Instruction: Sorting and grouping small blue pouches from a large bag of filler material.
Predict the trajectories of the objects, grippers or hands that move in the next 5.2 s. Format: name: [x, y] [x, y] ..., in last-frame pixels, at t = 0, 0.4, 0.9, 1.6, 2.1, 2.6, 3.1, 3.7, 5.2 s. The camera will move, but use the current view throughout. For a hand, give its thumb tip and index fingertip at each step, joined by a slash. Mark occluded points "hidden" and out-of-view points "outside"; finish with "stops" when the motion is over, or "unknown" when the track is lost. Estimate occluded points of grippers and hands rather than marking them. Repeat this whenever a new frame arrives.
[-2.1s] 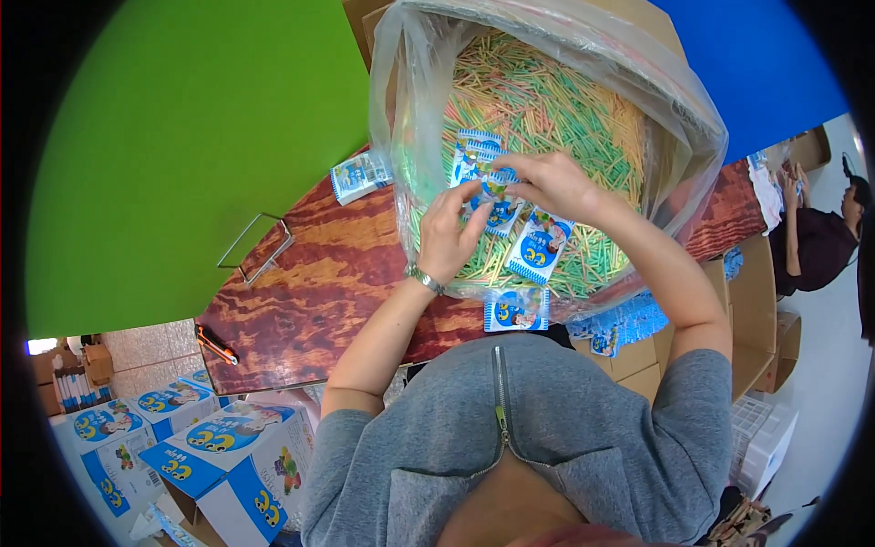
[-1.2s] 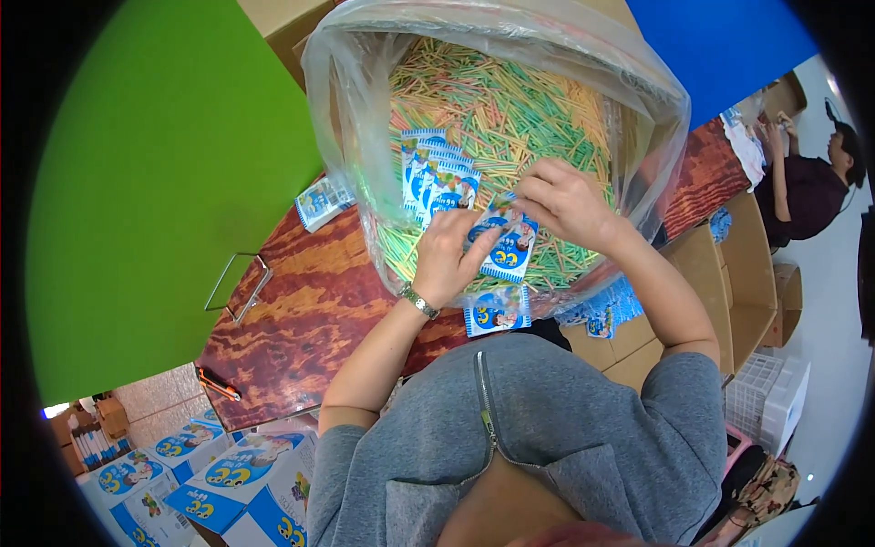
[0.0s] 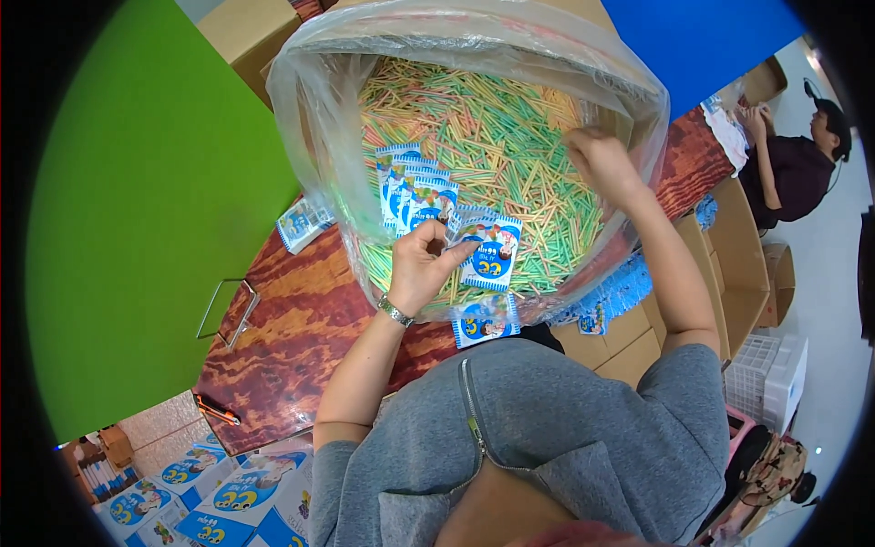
blue and white pouch: [473, 230] [478, 233] [485, 233] [463, 199] [483, 173] [455, 182] [448, 200] [442, 216] [432, 210]
bunch of pastel candy sticks: hidden hidden hidden [550, 187] [520, 214] [520, 177] [482, 180] hidden hidden
left hand: [472, 248]/[446, 252] [480, 251]/[457, 254] [487, 251]/[464, 253] [479, 218]/[469, 219] [495, 170]/[504, 170] [472, 189]/[459, 187] [457, 215]/[438, 197] [461, 234]/[434, 197] [466, 262]/[460, 266]
right hand: [563, 159]/[558, 149] [584, 177]/[579, 164] [575, 176]/[572, 162] [544, 180]/[540, 188] [513, 210]/[499, 206] [512, 194]/[505, 196] [496, 190]/[465, 155] [473, 224]/[417, 164] [488, 250]/[487, 235]

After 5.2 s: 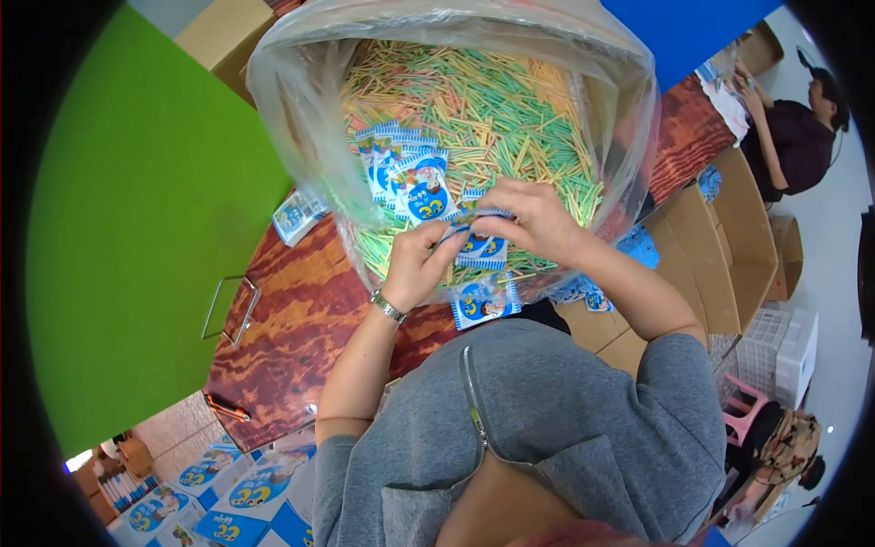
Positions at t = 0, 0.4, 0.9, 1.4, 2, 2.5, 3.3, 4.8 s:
blue and white pouch: [472, 223] [492, 219] [488, 222] [488, 216] [489, 144] [477, 184] [484, 187] [453, 191]
bunch of pastel candy sticks: hidden hidden hidden hidden [540, 180] [530, 148] [511, 126] [483, 177]
left hand: [463, 239]/[457, 243] [489, 241]/[472, 241] [484, 245]/[463, 244] [487, 241]/[466, 242] [497, 157]/[504, 146] [488, 196]/[494, 185] [498, 201]/[499, 192] [443, 203]/[438, 185]
right hand: [484, 226]/[481, 210] [511, 226]/[500, 207] [589, 165]/[582, 157] [579, 162]/[577, 151] [535, 177]/[534, 191] [514, 145]/[499, 150] [496, 139]/[486, 136] [494, 195]/[460, 148]

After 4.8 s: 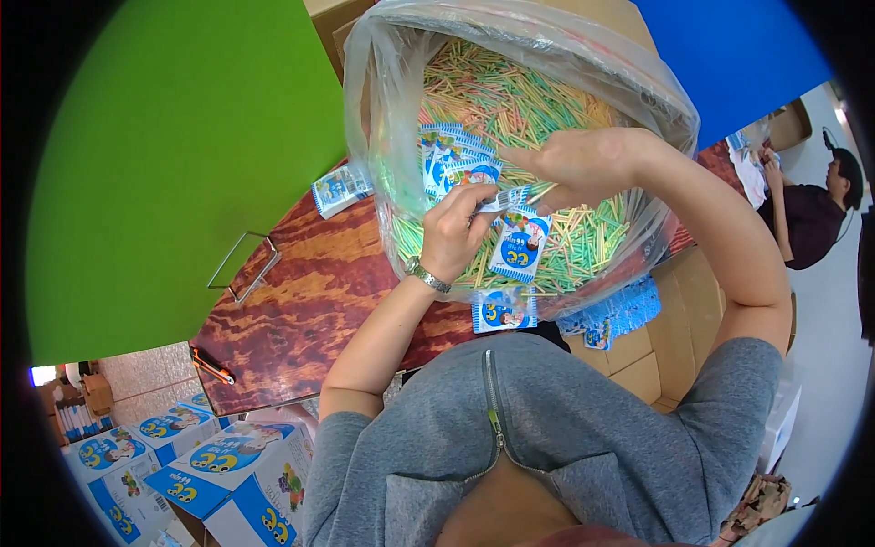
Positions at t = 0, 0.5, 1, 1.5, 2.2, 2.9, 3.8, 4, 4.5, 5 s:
blue and white pouch: [506, 200] [492, 192] [480, 195] [466, 185] [474, 180] stops
blue and white pouch: [520, 245] [520, 245] [520, 245] [520, 245] [530, 227] [538, 223] [537, 196] [536, 175] [570, 175] [522, 178]
bunch of pastel candy sticks: hidden hidden hidden hidden hidden hidden [595, 200] [574, 213] [575, 223] [587, 195]
left hand: [492, 209]/[492, 191] [493, 205]/[493, 194] [470, 211]/[476, 205] [470, 222]/[484, 205] [515, 233]/[510, 221] [530, 244]/[510, 245] [535, 212]/[535, 208] [532, 187]/[538, 183] [560, 176]/[570, 173] [522, 190]/[521, 190]
right hand: [545, 210]/[520, 163] [517, 198]/[479, 139] [499, 197]/[479, 142] [500, 184]/[505, 164] [547, 217]/[546, 206] [609, 203]/[610, 190] [589, 178]/[580, 186] [566, 193]/[555, 200] [555, 213]/[549, 203] [578, 203]/[575, 165]

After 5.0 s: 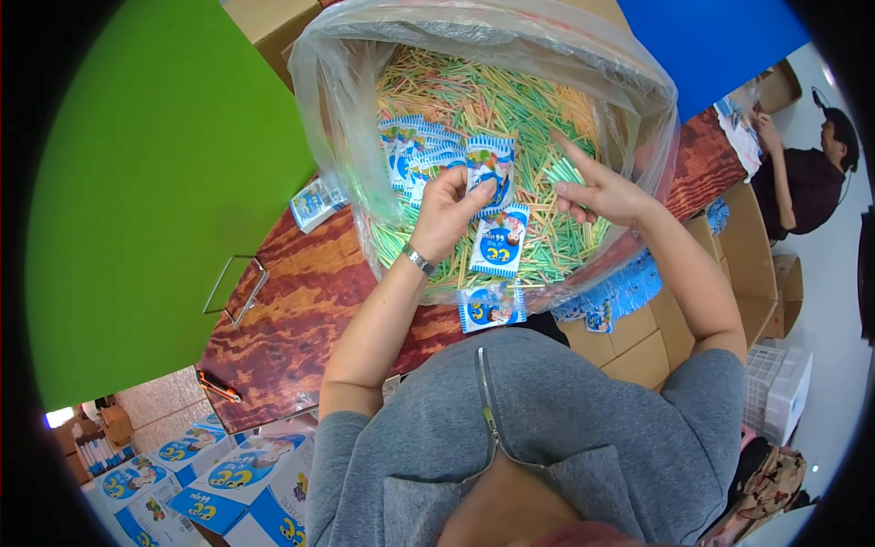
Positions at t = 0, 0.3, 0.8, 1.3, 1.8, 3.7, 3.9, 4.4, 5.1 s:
blue and white pouch: [489, 171] [497, 183] [489, 189] [477, 190] [484, 194] [448, 187] stops
blue and white pouch: [499, 241] [499, 241] [499, 241] [499, 241] [499, 241] [499, 221] [511, 227] [515, 218] [509, 216]
bunch of pastel candy sticks: [566, 179] [554, 173] [517, 176] [509, 184] [512, 183] hidden hidden hidden hidden
left hand: [493, 183]/[494, 182] [495, 204]/[480, 204] [484, 209]/[467, 203] [474, 205]/[460, 199] [483, 205]/[476, 193] [489, 228]/[484, 213] [508, 242]/[497, 245] [509, 236]/[497, 238] [503, 231]/[492, 233]
right hand: [555, 189]/[551, 149] [549, 194]/[520, 149] [526, 188]/[480, 134] [525, 200]/[470, 141] [533, 201]/[474, 145] [529, 212]/[522, 199] [529, 229]/[529, 218] [588, 172]/[588, 153] [585, 163]/[590, 151]

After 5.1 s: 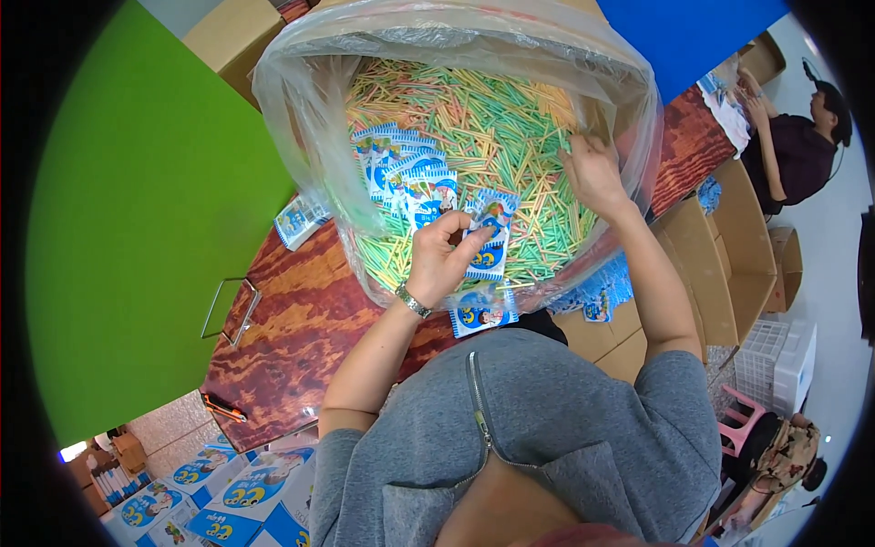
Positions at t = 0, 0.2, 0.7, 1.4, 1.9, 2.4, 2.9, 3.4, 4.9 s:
blue and white pouch: [489, 219] [483, 209] [474, 201] [458, 206] [449, 209] [446, 201] [444, 201] [437, 210] [416, 208]
blue and white pouch: [485, 258] [485, 258] [485, 258] [485, 258] [485, 258] [485, 258] [485, 258] [485, 258] [474, 235]
bunch of pastel candy sticks: [565, 145] [564, 167] [549, 178] [489, 190] hidden hidden hidden hidden hidden
few pastel candy sticks: hidden hidden hidden hidden hidden hidden [530, 175] [474, 183] hidden
left hand: [485, 233]/[475, 236] [482, 225]/[469, 232] [473, 217]/[464, 223] [465, 216]/[453, 209] [465, 220]/[456, 209] [454, 220]/[450, 210] [450, 222]/[440, 213] [449, 219]/[438, 208] [475, 252]/[462, 236]
right hand: [567, 155]/[571, 142] [555, 155]/[545, 158] [535, 161]/[526, 167] [497, 212]/[480, 168] [488, 189]/[471, 147] [549, 194]/[547, 190] [563, 170]/[557, 166] [526, 174]/[519, 166] [490, 234]/[487, 221]

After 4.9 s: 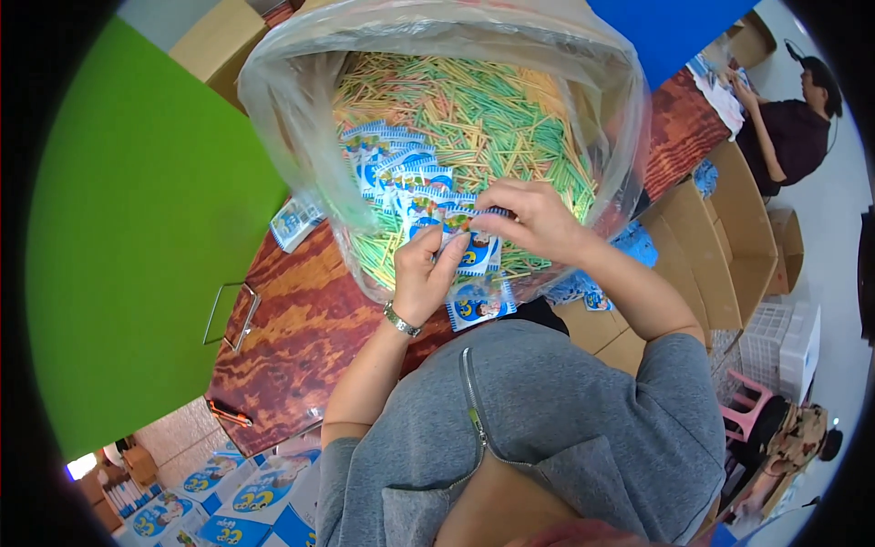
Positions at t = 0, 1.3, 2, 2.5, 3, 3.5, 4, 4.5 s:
blue and white pouch: [466, 226] [495, 239] [473, 202] [450, 193] [456, 201] [443, 193] [430, 213] [436, 219]
bunch of pastel candy sticks: hidden hidden [539, 140] [474, 171] [473, 189] hidden hidden hidden
left hand: [469, 244]/[455, 228] [490, 249]/[473, 249] [466, 214]/[447, 214] [452, 210]/[434, 205] [448, 215]/[439, 203] [445, 204]/[437, 198] [403, 218]/[415, 208] [438, 247]/[408, 214]
right hand: [483, 225]/[480, 211] [559, 150]/[559, 138] [533, 131]/[520, 139] [487, 189]/[458, 157] [497, 206]/[453, 161] [465, 187]/[411, 138] [435, 210]/[416, 176] [442, 204]/[438, 173]

